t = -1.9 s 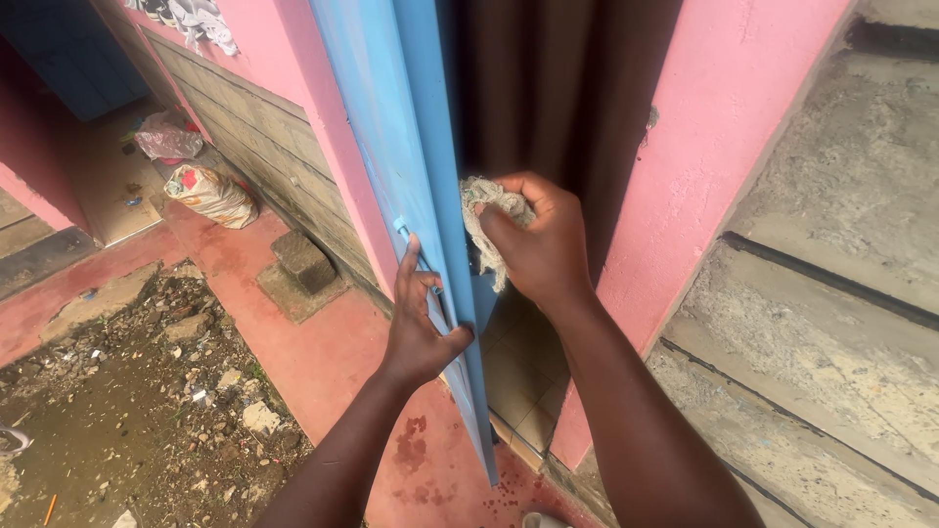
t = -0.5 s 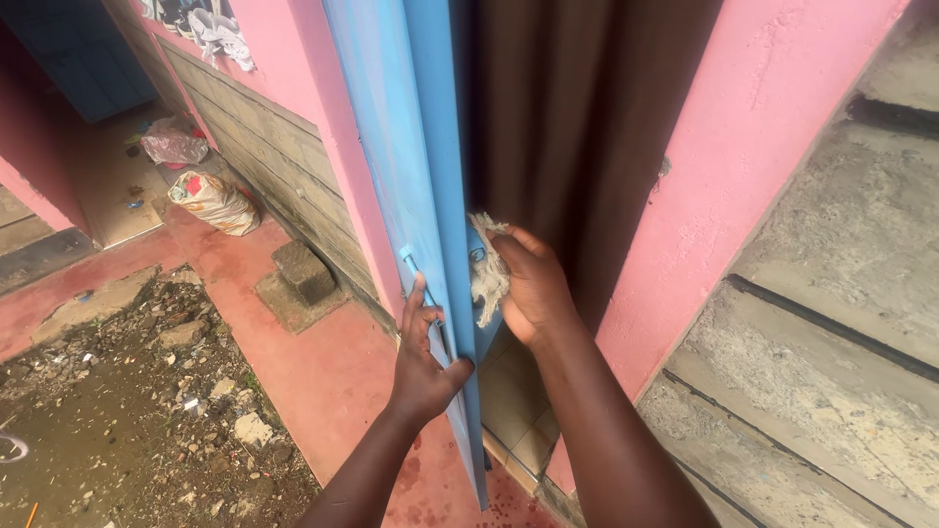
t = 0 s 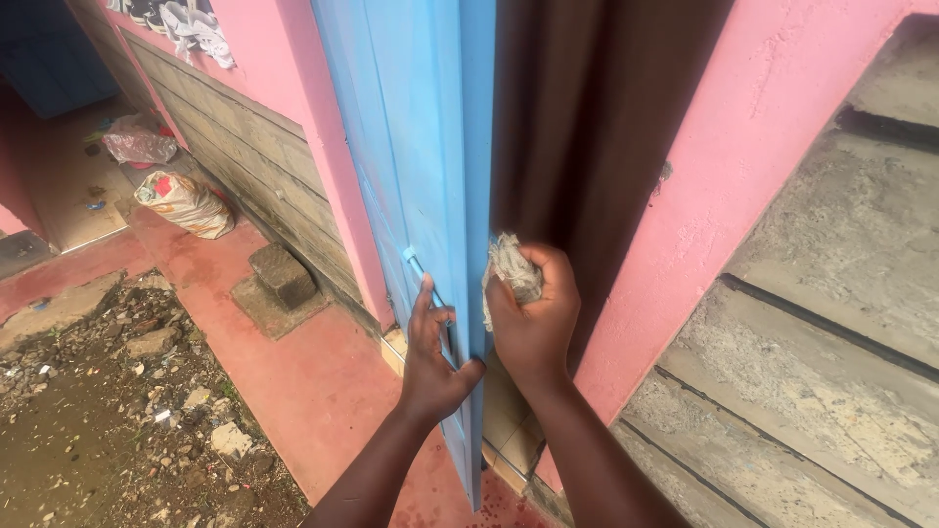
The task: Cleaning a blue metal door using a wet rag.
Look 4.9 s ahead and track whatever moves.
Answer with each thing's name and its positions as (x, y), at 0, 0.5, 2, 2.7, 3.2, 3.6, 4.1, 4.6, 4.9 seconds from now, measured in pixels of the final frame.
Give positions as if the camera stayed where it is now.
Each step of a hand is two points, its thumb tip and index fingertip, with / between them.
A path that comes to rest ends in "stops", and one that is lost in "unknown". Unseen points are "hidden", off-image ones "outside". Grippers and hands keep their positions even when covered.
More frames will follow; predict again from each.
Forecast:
crumpled off-white rag: (511, 270) (510, 268) (499, 354) (505, 361) (513, 359) (525, 369) (524, 376) (525, 375) (523, 382)
blue metal door: (423, 202) (421, 206) (435, 218) (443, 218) (456, 216) (465, 226) stops
left hand: (472, 361)/(454, 320) (469, 363)/(452, 320) (450, 369)/(466, 318) (472, 361)/(471, 314) (476, 350)/(481, 309) (485, 358)/(486, 315) stops
right hand: (498, 274)/(514, 254) (502, 281)/(520, 255) (487, 365)/(499, 334) (495, 368)/(502, 336) (505, 376)/(507, 349) (515, 374)/(516, 350) (514, 384)/(519, 360) (518, 384)/(522, 364) (516, 392)/(520, 370)

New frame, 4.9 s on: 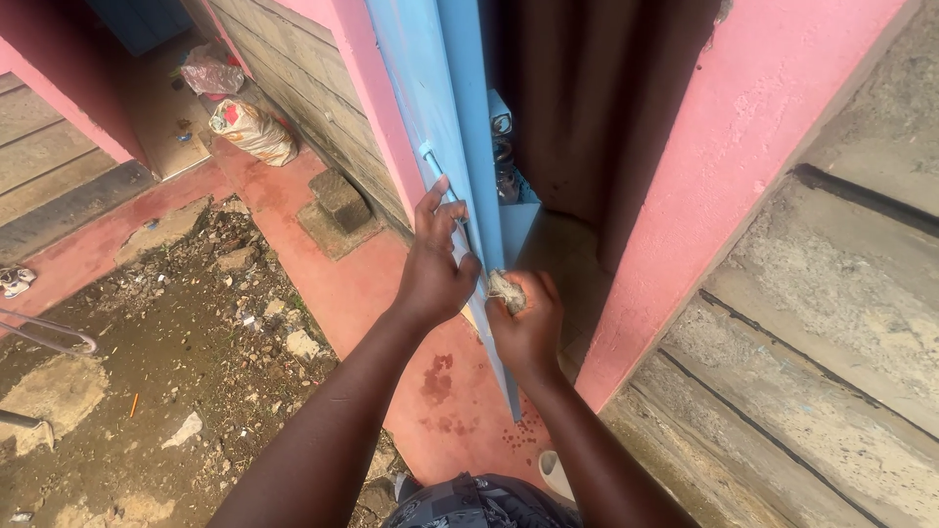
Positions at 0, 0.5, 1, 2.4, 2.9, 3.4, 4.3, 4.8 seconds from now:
crumpled off-white rag: (506, 290) (508, 285) (509, 293) (509, 274) (510, 284) (509, 290) (507, 295) (506, 312)
right hand: (498, 300)/(504, 278) (501, 290)/(505, 272) (502, 296)/(505, 282) (508, 277)/(514, 259) (506, 285)/(510, 269) (505, 293)/(511, 278) (505, 295)/(511, 279) (505, 314)/(511, 298)

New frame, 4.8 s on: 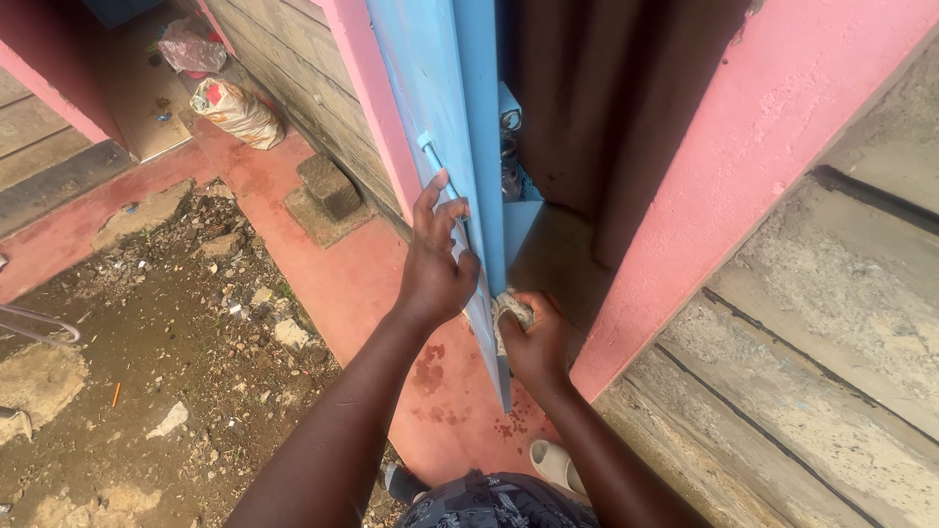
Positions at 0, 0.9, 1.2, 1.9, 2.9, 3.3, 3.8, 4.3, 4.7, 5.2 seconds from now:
crumpled off-white rag: (509, 312) (498, 324) (492, 303) (508, 339) (501, 316) (506, 330) (502, 320) (494, 324) (488, 302) (487, 300)
blue metal door: (439, 109) (431, 102) (428, 102) (407, 99) (426, 104) (447, 109) (446, 130) (443, 125) (443, 126) (429, 121)
left hand: (461, 256)/(466, 206) (450, 246)/(457, 203) (444, 247)/(453, 202) (435, 243)/(446, 204) (441, 250)/(448, 205) (488, 223)/(478, 204) (485, 220)/(473, 191) (477, 233)/(469, 203) (471, 227)/(462, 202) (470, 225)/(455, 194)
right hand: (508, 315)/(514, 297) (499, 313)/(504, 305) (496, 284)/(499, 275) (516, 317)/(522, 315) (501, 294)/(499, 288) (504, 308)/(500, 307) (500, 304)/(496, 301) (494, 300)/(491, 296) (488, 277)/(488, 272) (484, 276)/(487, 273)

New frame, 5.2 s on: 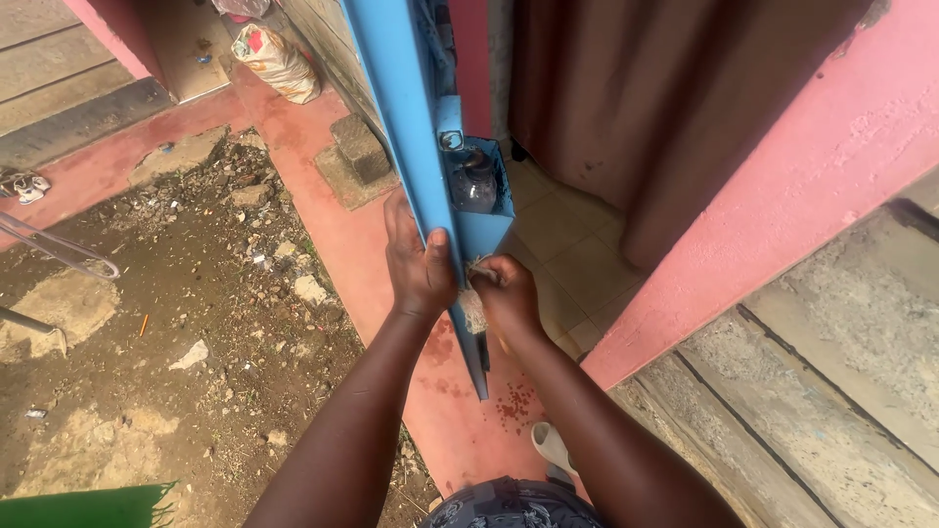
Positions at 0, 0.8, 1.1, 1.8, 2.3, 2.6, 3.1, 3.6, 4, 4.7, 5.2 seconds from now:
crumpled off-white rag: (472, 301) (487, 292) (479, 308) (483, 315) (484, 301) (479, 302) (478, 306) (479, 301) (481, 306) (485, 331) (484, 345)
blue metal door: (409, 117) (405, 127) (405, 127) (412, 129) (407, 129) (405, 126) (404, 127) (404, 129) (405, 126) (392, 128) (391, 129)
right hand: (473, 276)/(476, 273) (498, 292)/(498, 273) (488, 301)/(489, 288) (473, 328)/(482, 300) (479, 303)/(479, 292) (480, 298)/(476, 290) (482, 300)/(476, 302) (481, 294)/(472, 295) (485, 299)/(476, 297) (486, 316)/(479, 317) (482, 333)/(480, 337)

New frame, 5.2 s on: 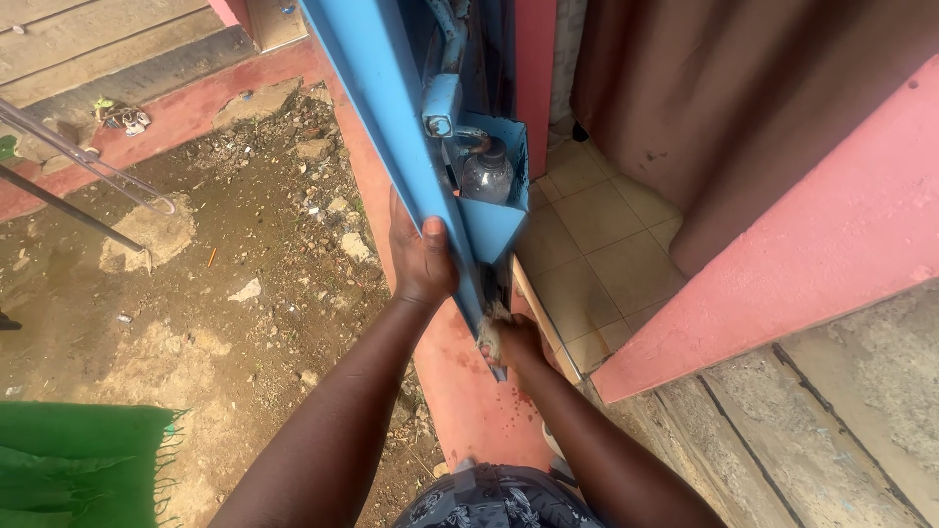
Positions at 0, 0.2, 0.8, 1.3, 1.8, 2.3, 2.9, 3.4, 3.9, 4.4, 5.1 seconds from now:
crumpled off-white rag: (491, 336) (480, 341) (470, 316) (468, 335) (421, 300) (412, 279) (462, 249) (476, 216) (476, 219) (472, 229) (468, 239)
blue metal door: (398, 109) (403, 107) (441, 110) (449, 90) (453, 98) (448, 87) (457, 70) (464, 51) (484, 47) (492, 47) (475, 38)
left hand: (436, 217)/(438, 183) (438, 220)/(435, 175) (437, 227)/(438, 183) (437, 239)/(439, 188) (418, 309)/(437, 291) (411, 274)/(406, 268) (463, 249)/(465, 240) (479, 217)/(477, 205) (473, 223)/(482, 207) (458, 235)/(479, 214) (454, 248)/(477, 229)
right hand: (491, 323)/(489, 327) (482, 332)/(485, 333) (471, 307)/(473, 309) (477, 323)/(478, 327) (427, 309)/(426, 300) (445, 287)/(481, 268) (468, 271)/(497, 260) (493, 245)/(520, 233) (508, 263)/(529, 252) (508, 265)/(524, 259) (499, 260)/(515, 251)

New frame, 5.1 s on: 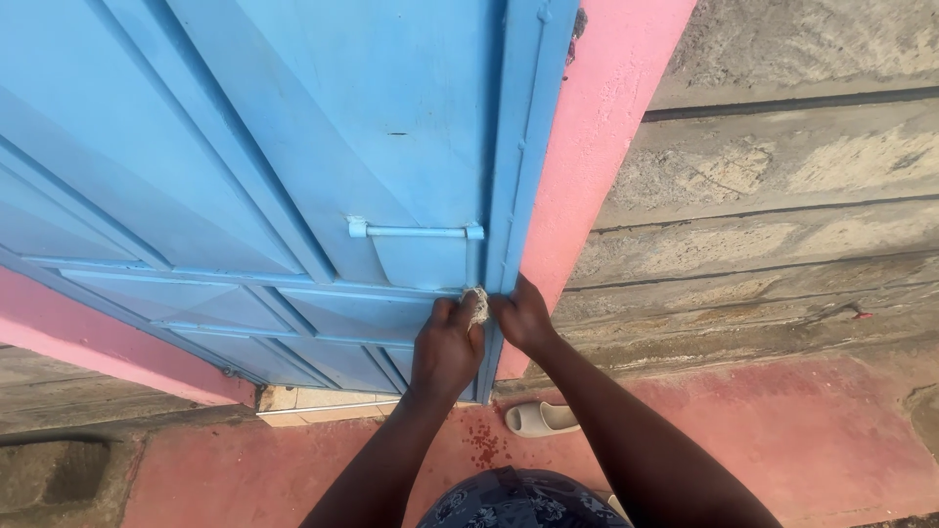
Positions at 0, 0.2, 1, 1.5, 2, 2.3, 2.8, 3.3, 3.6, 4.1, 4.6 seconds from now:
crumpled off-white rag: (477, 307) (469, 308) (460, 309) (458, 307) (443, 307) (439, 309) (443, 309) (451, 309) (465, 310) (465, 310) (450, 311)
left hand: (476, 325)/(472, 294) (470, 327)/(461, 295) (454, 327)/(456, 295) (456, 323)/(455, 292) (441, 324)/(434, 293) (440, 321)/(426, 291) (440, 326)/(433, 295) (453, 325)/(443, 293) (467, 325)/(456, 292) (466, 324)/(456, 290) (449, 326)/(447, 292)

